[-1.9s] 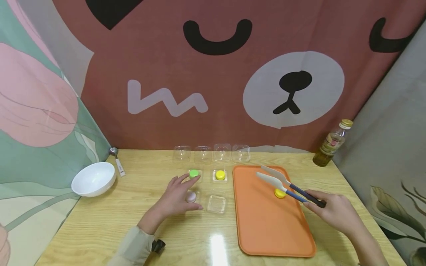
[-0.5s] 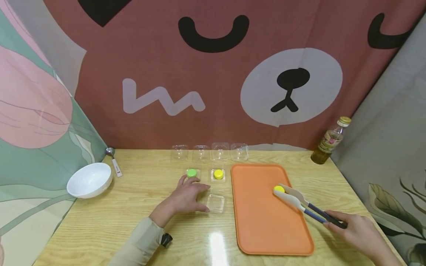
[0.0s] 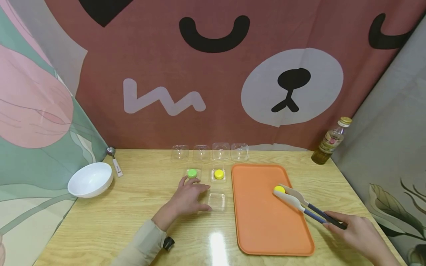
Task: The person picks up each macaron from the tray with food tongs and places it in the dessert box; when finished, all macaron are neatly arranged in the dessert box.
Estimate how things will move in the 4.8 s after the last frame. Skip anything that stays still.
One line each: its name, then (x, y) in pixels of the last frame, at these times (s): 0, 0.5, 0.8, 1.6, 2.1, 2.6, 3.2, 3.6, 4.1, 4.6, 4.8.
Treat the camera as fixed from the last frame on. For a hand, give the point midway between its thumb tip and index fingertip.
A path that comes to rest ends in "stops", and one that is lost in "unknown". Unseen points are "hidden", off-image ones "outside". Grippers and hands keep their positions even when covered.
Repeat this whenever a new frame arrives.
blue food tongs with white tips: (324, 217) (323, 217) (322, 216) (314, 201) (306, 196) (297, 197) (285, 198) (277, 200) (270, 202) (266, 204) (265, 204)
yellow macaron: (279, 191) (279, 190) (278, 189) (268, 175) (259, 173) (250, 174) (238, 179) (231, 183) (225, 187) (221, 192) (221, 192)
right hand: (326, 219) (325, 219) (325, 217) (316, 202) (307, 198) (299, 199) (287, 200) (279, 202) (272, 204) (267, 206) (266, 206)

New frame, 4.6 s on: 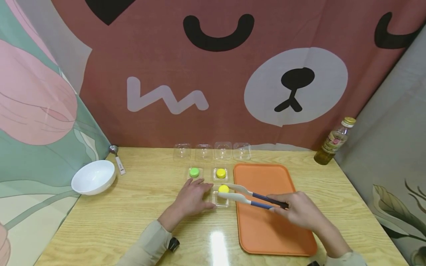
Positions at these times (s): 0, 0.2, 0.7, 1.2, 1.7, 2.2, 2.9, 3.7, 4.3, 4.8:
blue food tongs with white tips: (268, 203) (267, 203) (265, 206) (265, 206) (265, 206) (267, 206) (290, 194) (323, 195) (332, 200) (330, 200)
right hand: (270, 205) (268, 205) (265, 206) (266, 207) (266, 207) (268, 207) (292, 196) (325, 196) (336, 200) (335, 202)

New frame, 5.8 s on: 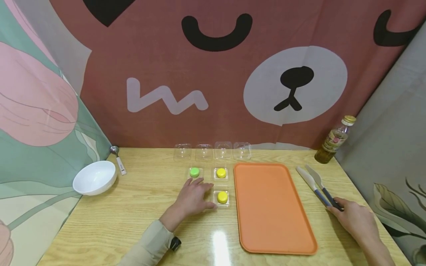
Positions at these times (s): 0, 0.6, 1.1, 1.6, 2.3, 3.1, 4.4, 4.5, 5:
right hand: (333, 204) (328, 189) (294, 167) (270, 154) (258, 149) (251, 150) (253, 148) (254, 148) (250, 155)

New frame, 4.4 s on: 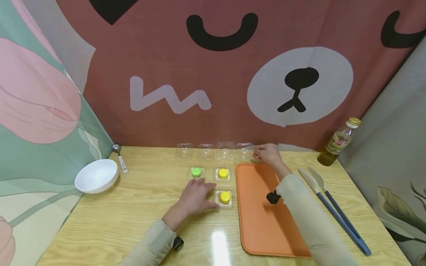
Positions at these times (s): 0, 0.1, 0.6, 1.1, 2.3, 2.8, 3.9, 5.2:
clear plastic dome lid: (245, 151) (246, 151) (242, 158) (241, 167) (245, 176) (241, 182) (230, 178) (226, 187)
left hand: (219, 196) (219, 196) (219, 196) (219, 197) (219, 197) (219, 197) (221, 173) (228, 186)
right hand: (255, 149) (256, 149) (253, 156) (252, 164) (252, 173) (248, 176) (242, 174) (236, 187)

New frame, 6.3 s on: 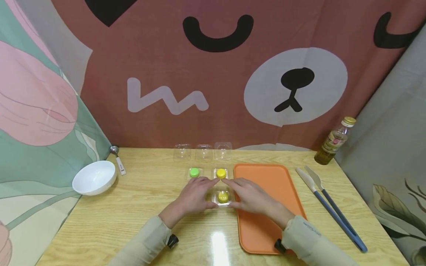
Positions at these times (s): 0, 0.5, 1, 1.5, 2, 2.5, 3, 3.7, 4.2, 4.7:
left hand: (220, 193) (220, 194) (220, 196) (220, 196) (219, 196) (220, 196) (219, 196) (218, 176) (215, 168) (216, 168)
right hand: (227, 193) (226, 194) (227, 194) (227, 195) (227, 196) (227, 196) (227, 196) (228, 196) (227, 186) (236, 151)

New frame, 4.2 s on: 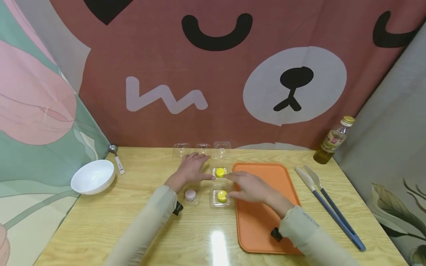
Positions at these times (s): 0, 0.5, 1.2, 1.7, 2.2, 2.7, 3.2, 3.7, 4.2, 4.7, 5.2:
clear plastic dome lid: (222, 150) (222, 150) (222, 150) (222, 150) (223, 150) (225, 150) (229, 143) (228, 142) (225, 145) (225, 146) (226, 150)
left hand: (214, 167) (215, 167) (217, 168) (218, 169) (217, 170) (217, 171) (217, 171) (217, 170) (218, 142) (221, 144) (222, 148)
right hand: (226, 186) (235, 150) (238, 146) (236, 152) (233, 153) (235, 149) (239, 143) (238, 144) (234, 145) (233, 146) (233, 149)

